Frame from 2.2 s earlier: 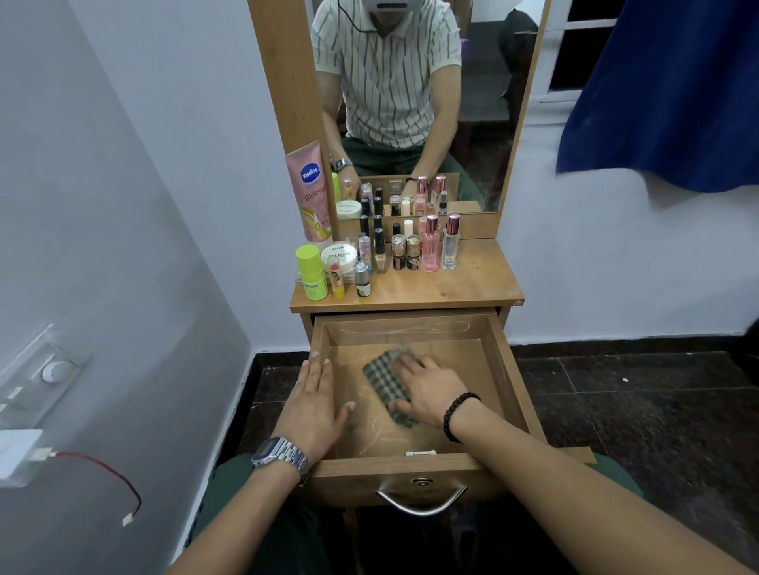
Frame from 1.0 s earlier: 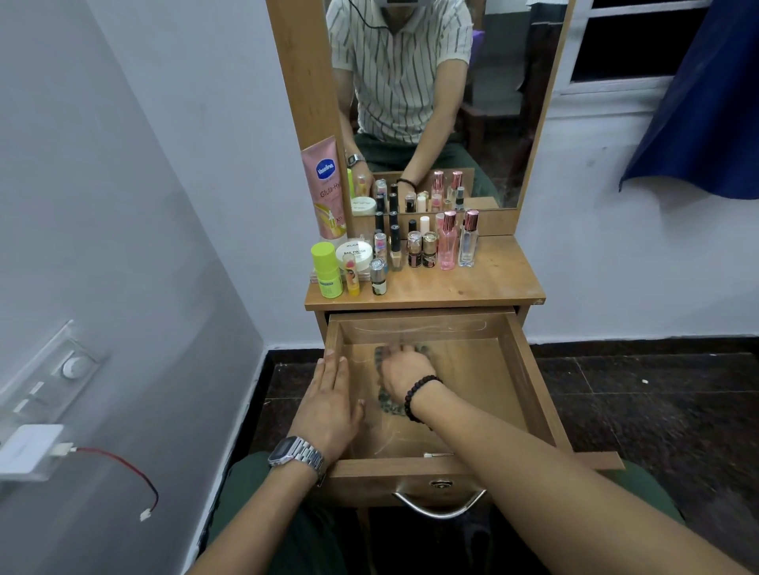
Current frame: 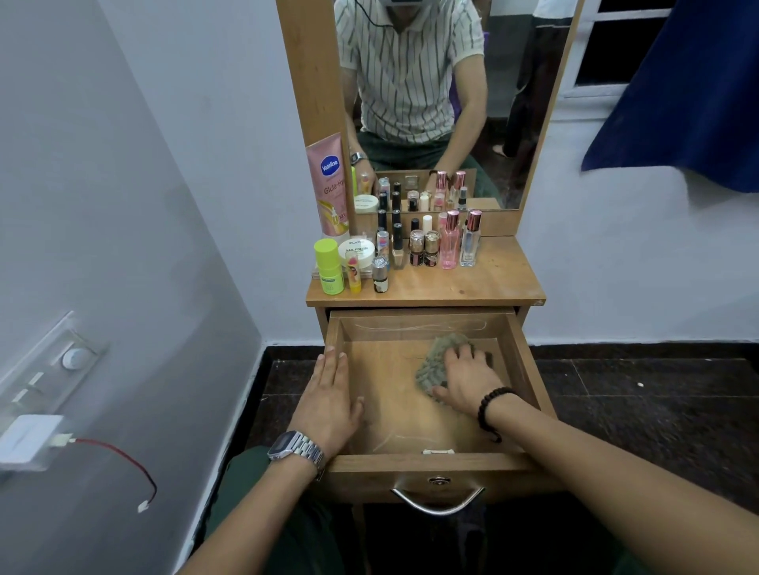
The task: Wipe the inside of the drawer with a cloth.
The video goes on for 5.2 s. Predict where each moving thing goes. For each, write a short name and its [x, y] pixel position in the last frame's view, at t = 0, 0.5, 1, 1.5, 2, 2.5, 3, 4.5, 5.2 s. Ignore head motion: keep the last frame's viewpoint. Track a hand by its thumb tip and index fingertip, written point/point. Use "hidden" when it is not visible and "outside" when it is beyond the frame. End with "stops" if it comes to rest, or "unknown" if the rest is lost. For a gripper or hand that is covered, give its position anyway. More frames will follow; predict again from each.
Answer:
green checkered cloth: [445, 363] [373, 417] [465, 419] [401, 418] [366, 373] [367, 430] [361, 361] [366, 433] [468, 369]
left hand: [364, 385]/[342, 340] [350, 383]/[340, 344] [352, 384]/[341, 343] [337, 392]/[339, 343] [338, 393]/[340, 342] [336, 392]/[339, 342] [340, 390]/[340, 342] [337, 389]/[338, 343] [341, 394]/[337, 340]
right hand: [431, 385]/[447, 349] [368, 428]/[356, 385] [486, 422]/[469, 409] [422, 436]/[406, 414] [368, 389]/[368, 351] [356, 436]/[359, 415] [360, 389]/[359, 352] [353, 393]/[351, 396] [475, 362]/[473, 365]

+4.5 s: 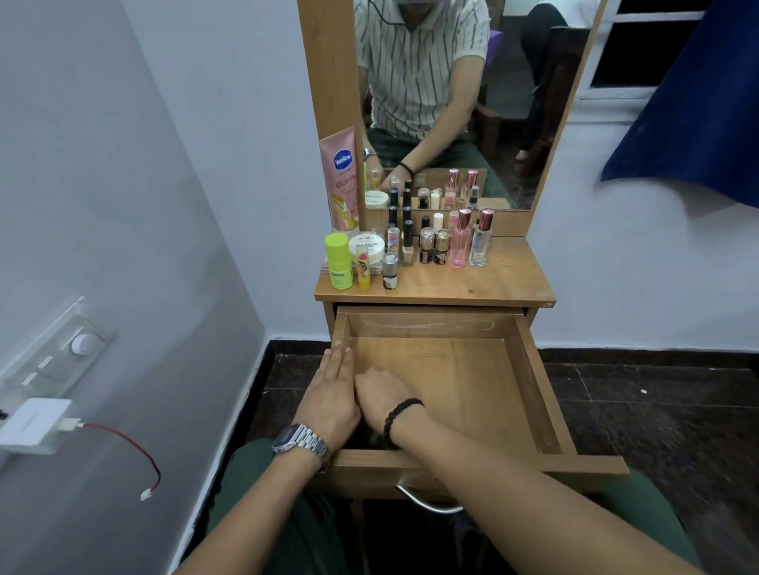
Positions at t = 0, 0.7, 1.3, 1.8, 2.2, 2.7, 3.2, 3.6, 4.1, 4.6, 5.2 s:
green checkered cloth: [371, 428] [475, 367] [376, 361] [411, 360] [392, 352] [376, 351] [458, 352] [385, 356] [376, 347] [449, 355] [371, 347]
right hand: [360, 387]/[358, 390] [483, 361]/[481, 364] [374, 378]/[362, 343] [426, 360]/[421, 344] [384, 373]/[387, 345] [375, 359]/[373, 338] [467, 356]/[462, 343] [389, 380]/[375, 341] [373, 352]/[370, 335] [451, 367]/[445, 333] [371, 353]/[366, 336]

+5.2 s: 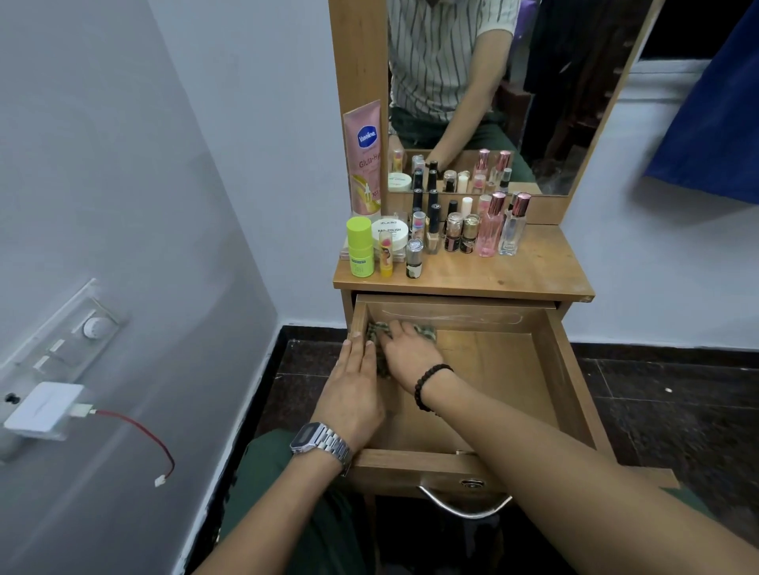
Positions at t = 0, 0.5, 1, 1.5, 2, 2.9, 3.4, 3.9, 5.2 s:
green checkered cloth: [390, 339] [405, 346] [489, 349] [474, 408] [457, 346] [492, 347] [505, 329] [493, 337] [464, 334]
right hand: [389, 345]/[384, 327] [414, 353]/[411, 329] [505, 355]/[493, 335] [478, 416]/[480, 386] [474, 345]/[468, 346] [494, 349]/[506, 341] [502, 331]/[519, 329] [493, 332]/[496, 337] [470, 332]/[473, 334]

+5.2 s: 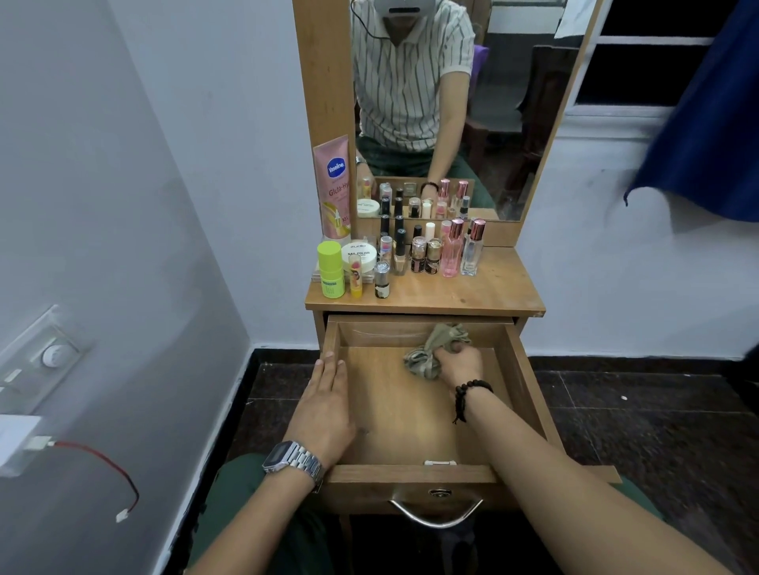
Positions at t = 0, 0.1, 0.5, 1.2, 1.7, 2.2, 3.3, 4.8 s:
green checkered cloth: [433, 351] [417, 349] [359, 345] [428, 355] [367, 340] [365, 341] [366, 330] [452, 353]
right hand: [437, 348]/[441, 350] [420, 347]/[421, 353] [356, 346]/[356, 358] [413, 330]/[417, 346] [371, 336]/[366, 344] [367, 345]/[359, 337] [373, 346]/[357, 338] [467, 343]/[477, 343]

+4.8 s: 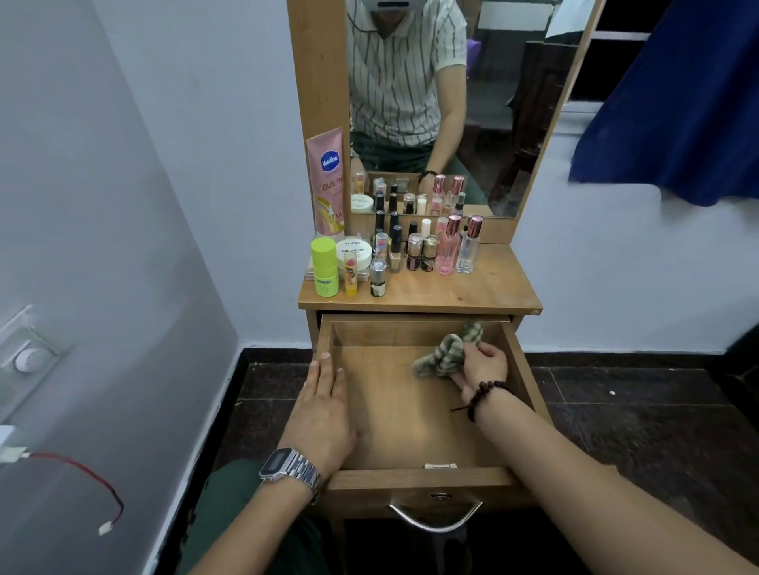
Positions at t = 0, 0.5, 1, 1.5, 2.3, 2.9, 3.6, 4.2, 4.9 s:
green checkered cloth: [448, 352] [442, 341] [420, 345] [340, 341] [423, 362] [354, 351] [349, 343] [349, 347] [338, 368]
left hand: [355, 407]/[341, 353] [356, 408]/[341, 353] [355, 410]/[337, 351] [351, 409]/[337, 352] [354, 409]/[344, 358] [348, 407]/[342, 354] [350, 408]/[343, 351] [348, 409]/[338, 353] [331, 355]/[337, 344]
right hand: [464, 343]/[473, 342] [456, 335]/[464, 335] [428, 333]/[435, 340] [343, 334]/[348, 326] [414, 376]/[427, 357] [353, 368]/[356, 344] [347, 358]/[351, 330] [348, 355]/[350, 330] [332, 376]/[327, 347]

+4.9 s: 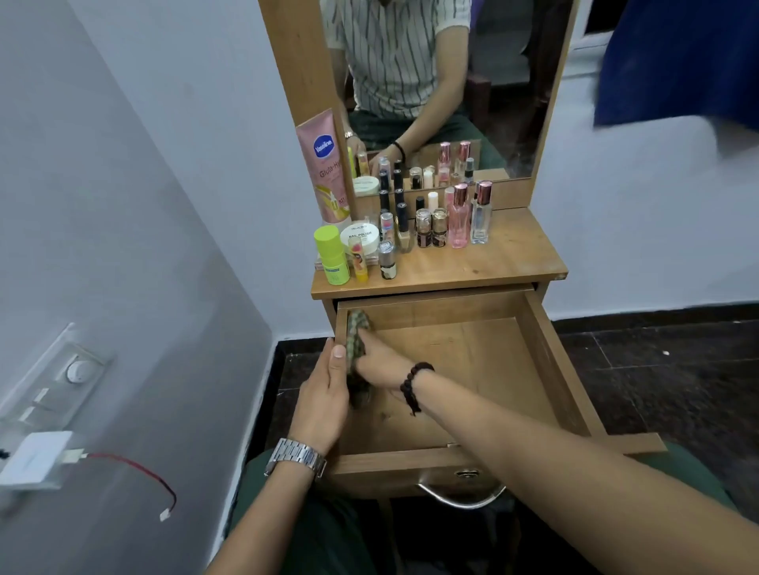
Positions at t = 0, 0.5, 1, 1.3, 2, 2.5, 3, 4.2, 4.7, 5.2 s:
green checkered cloth: [357, 353] [373, 428] [372, 435] [390, 392] [365, 419] [375, 408] [368, 357] [371, 373] [405, 398] [513, 349]
left hand: [342, 342]/[352, 331] [333, 344]/[350, 344] [332, 344]/[348, 339] [330, 342]/[344, 338] [363, 372]/[380, 348] [373, 432]/[366, 412] [363, 360]/[358, 359] [381, 377]/[365, 377] [395, 326]/[391, 365] [413, 395]/[417, 388]
right hand: [350, 362]/[344, 334] [392, 422]/[377, 434] [379, 420]/[364, 423] [417, 374]/[376, 378] [361, 402]/[358, 401] [403, 434]/[391, 429] [426, 411]/[430, 352] [441, 407]/[442, 344] [404, 378]/[385, 358] [509, 343]/[511, 332]

